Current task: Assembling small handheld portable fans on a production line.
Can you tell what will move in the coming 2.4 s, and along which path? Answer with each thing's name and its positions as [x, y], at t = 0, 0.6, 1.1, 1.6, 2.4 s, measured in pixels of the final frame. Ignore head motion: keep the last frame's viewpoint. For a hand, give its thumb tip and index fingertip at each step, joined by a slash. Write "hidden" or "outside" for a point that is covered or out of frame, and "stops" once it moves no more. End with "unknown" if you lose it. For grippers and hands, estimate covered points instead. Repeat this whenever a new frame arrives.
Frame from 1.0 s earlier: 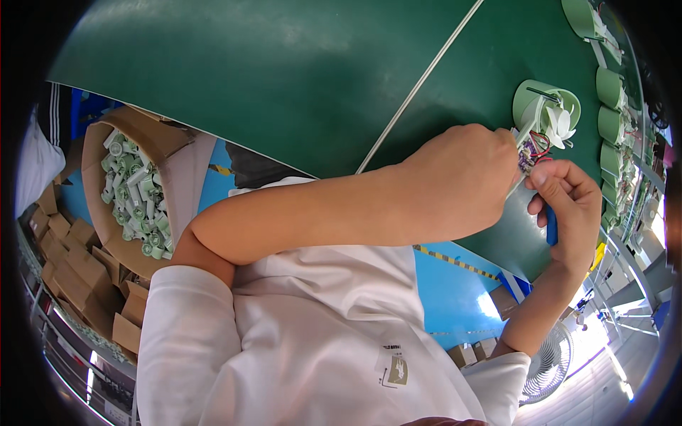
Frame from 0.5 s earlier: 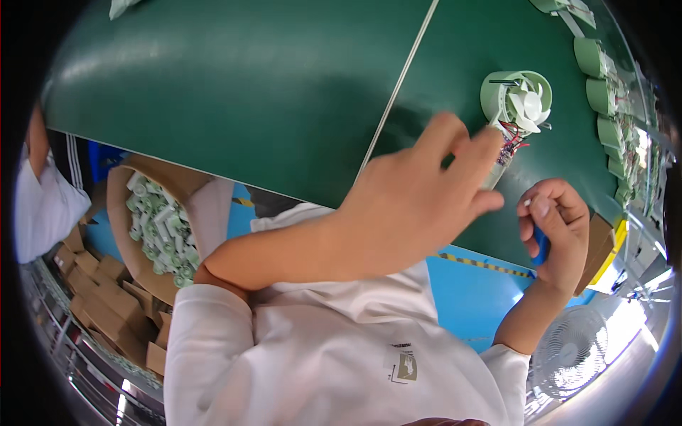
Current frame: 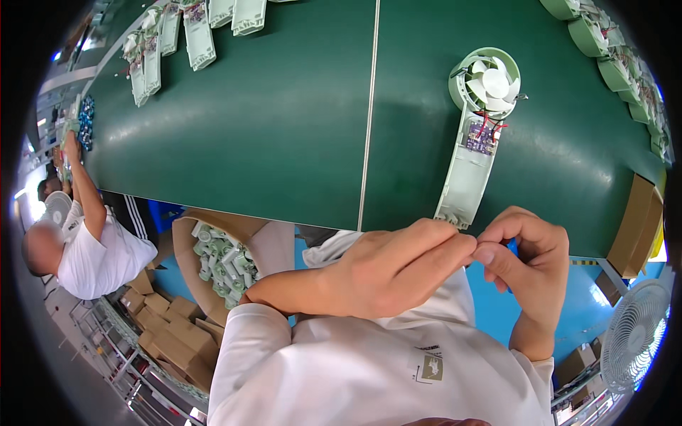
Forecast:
small blue tool: [511, 247] [506, 261] [553, 186] [552, 173] [548, 159]
left hand: [455, 254]/[461, 241] [423, 274]/[442, 263] [483, 185]/[448, 157] [493, 175]/[462, 174] [496, 173]/[466, 174]
right hand: [477, 251]/[481, 248] [468, 278]/[468, 259] [525, 164]/[530, 165] [528, 146]/[525, 145] [525, 139]/[526, 138]

